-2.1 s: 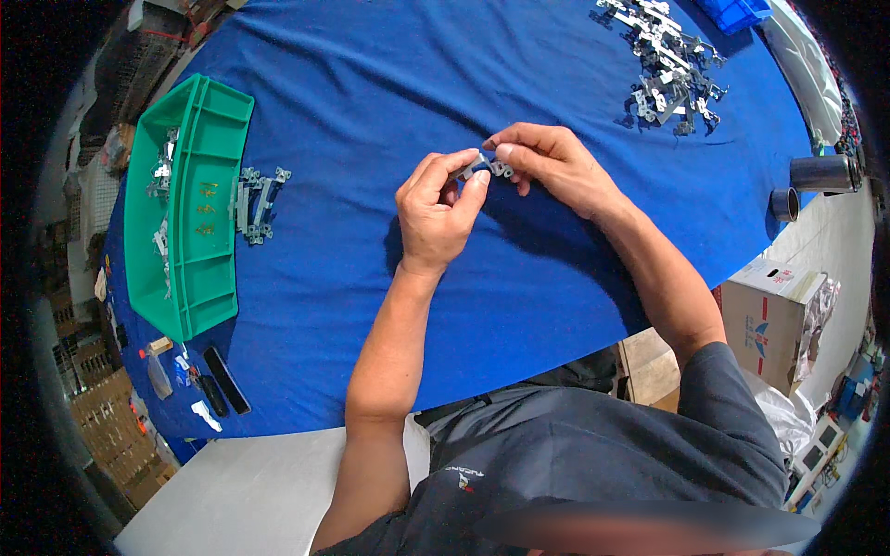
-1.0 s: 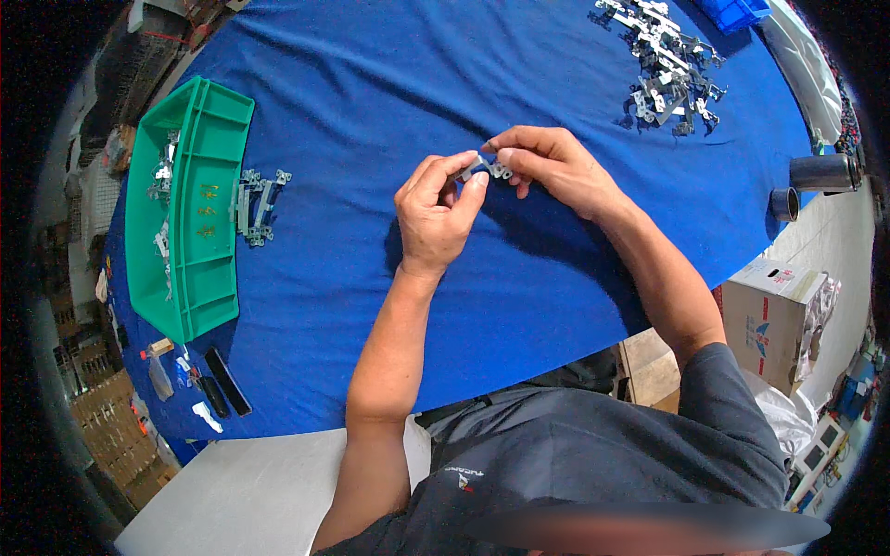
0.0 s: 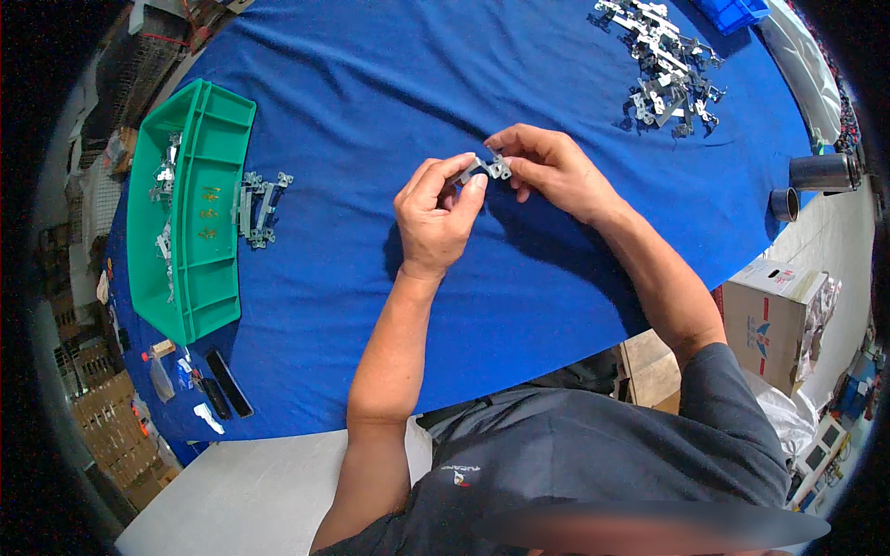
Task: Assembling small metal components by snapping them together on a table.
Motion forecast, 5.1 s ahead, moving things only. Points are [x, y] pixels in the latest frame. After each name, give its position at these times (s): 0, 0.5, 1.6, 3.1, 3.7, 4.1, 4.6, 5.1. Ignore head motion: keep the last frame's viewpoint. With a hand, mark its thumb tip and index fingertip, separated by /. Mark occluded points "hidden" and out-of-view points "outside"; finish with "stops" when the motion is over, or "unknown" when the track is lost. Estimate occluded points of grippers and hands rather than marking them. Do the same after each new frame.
small metal pin: [492, 150] [505, 141] [498, 150] [498, 157] [508, 140] [499, 155] [498, 150] [499, 158]
right hand: [502, 156]/[490, 158] [510, 142]/[501, 146] [505, 151]/[498, 158] [502, 163]/[492, 169] [513, 137]/[504, 145] [502, 162]/[495, 167] [505, 148]/[497, 154] [502, 163]/[494, 168]

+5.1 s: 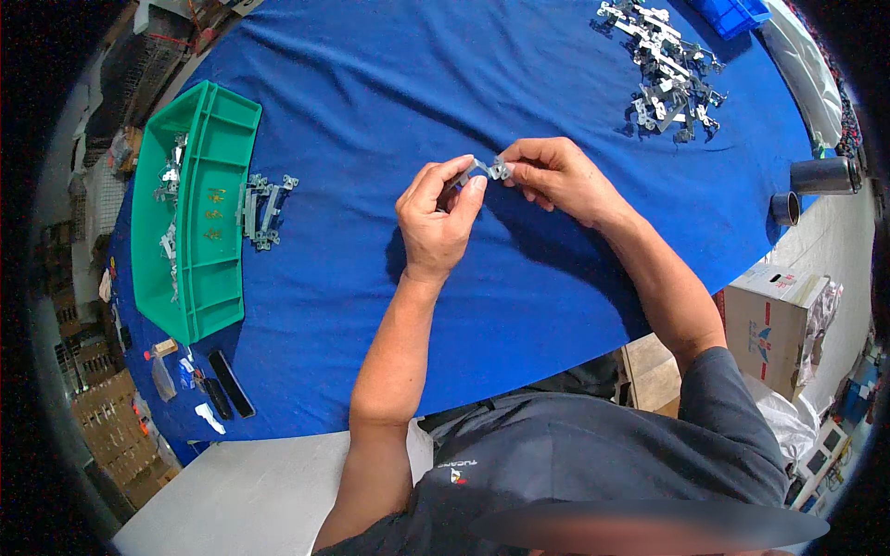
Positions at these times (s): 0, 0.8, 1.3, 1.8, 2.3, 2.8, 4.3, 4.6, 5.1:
right hand: [505, 168]/[497, 173] [507, 167]/[500, 176] [505, 160]/[495, 165] [507, 164]/[500, 171] [506, 159]/[494, 162] [508, 163]/[503, 170] [510, 158]/[497, 164] [505, 150]/[498, 159] [506, 168]/[500, 179]

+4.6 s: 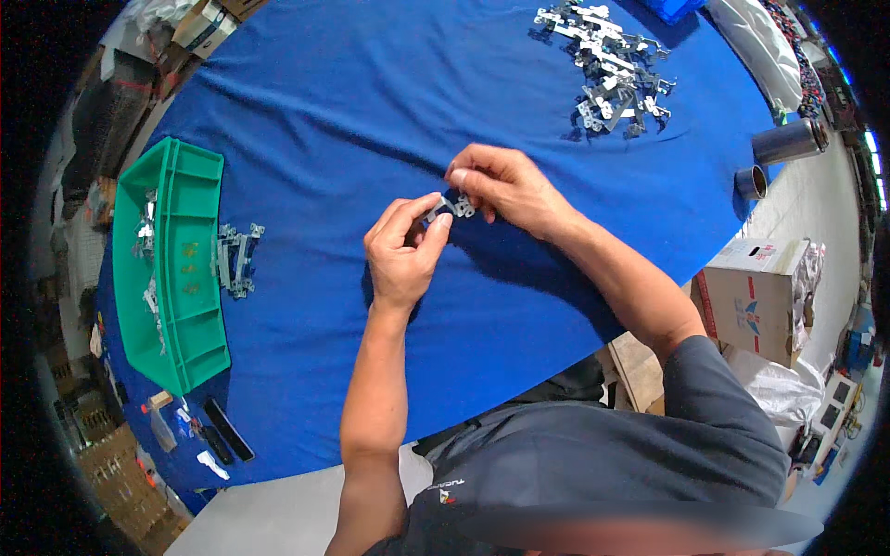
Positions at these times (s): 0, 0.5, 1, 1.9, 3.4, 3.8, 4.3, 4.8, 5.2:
silver metal bracket: [444, 203] [431, 195] [448, 200] [429, 192] [420, 198] stops
left hand: [444, 213]/[437, 194] [433, 208]/[425, 190] [447, 214]/[441, 196] [433, 205]/[424, 187] [423, 209]/[413, 192] stops
right hand: [456, 174]/[452, 183] [460, 191]/[456, 202] [460, 174]/[455, 184] [461, 191]/[458, 200] [451, 197]/[448, 202] [452, 193]/[451, 197] [454, 193]/[442, 191] stops

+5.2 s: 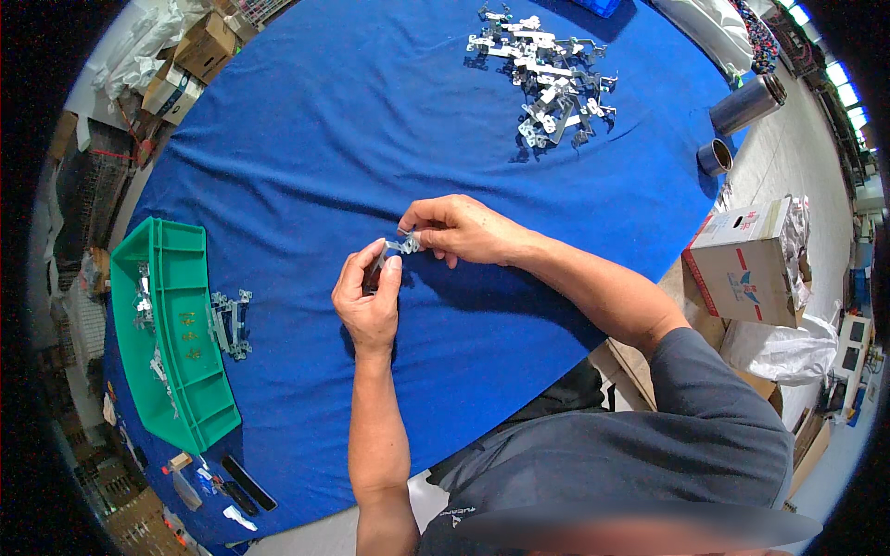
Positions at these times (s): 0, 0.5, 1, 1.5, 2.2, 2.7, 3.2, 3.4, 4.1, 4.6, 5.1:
right hand: [414, 239]/[405, 237] [415, 238]/[404, 236] [415, 239]/[404, 238] [408, 230]/[411, 238] [416, 237]/[414, 242] [412, 232]/[407, 240] [415, 233]/[415, 243] [417, 237]/[415, 243] [415, 220]/[414, 233] stops

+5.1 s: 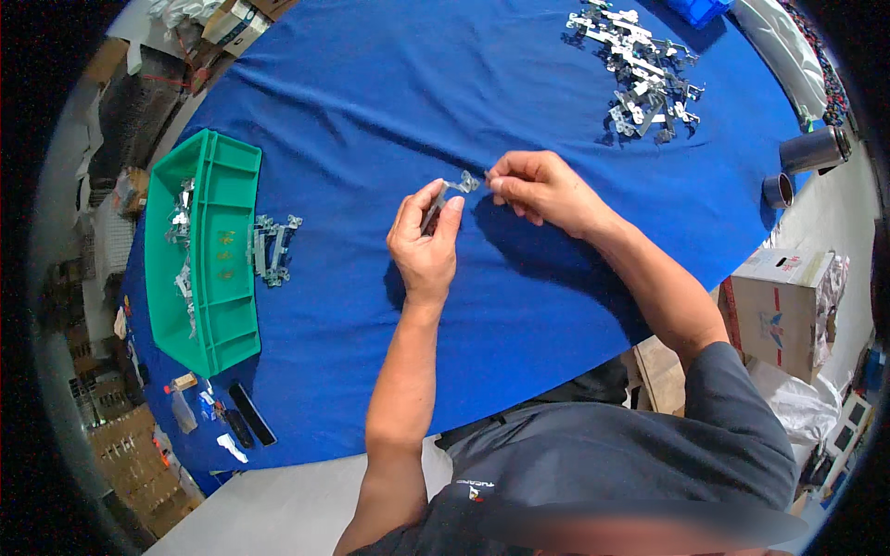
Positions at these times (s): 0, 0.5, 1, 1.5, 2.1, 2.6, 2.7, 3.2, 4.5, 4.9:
silver metal bracket: [446, 188] [457, 191] [465, 193] [451, 189] [457, 192] [446, 190] [449, 190] [461, 194] [454, 191] [451, 191]

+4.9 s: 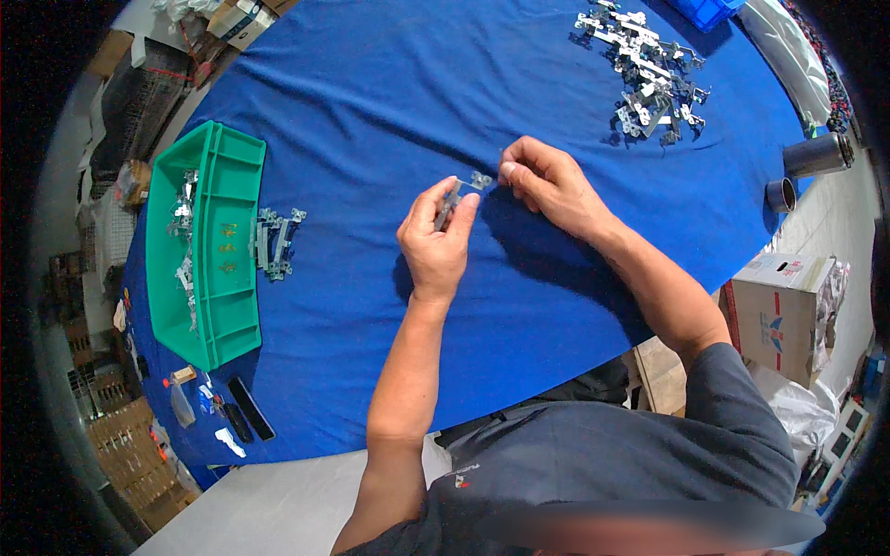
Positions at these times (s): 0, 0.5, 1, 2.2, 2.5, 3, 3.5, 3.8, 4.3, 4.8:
small metal pin: [502, 164] [494, 181] [500, 163] [483, 184] [486, 182] [498, 168] [491, 183] stops
right hand: [505, 166]/[503, 171] [497, 186]/[494, 182] [504, 173]/[503, 180] [489, 191]/[488, 194] [491, 189]/[489, 185] [502, 176]/[501, 184] [497, 190]/[494, 187] [496, 190]/[493, 182] [497, 189]/[495, 193] [495, 187]/[495, 180]

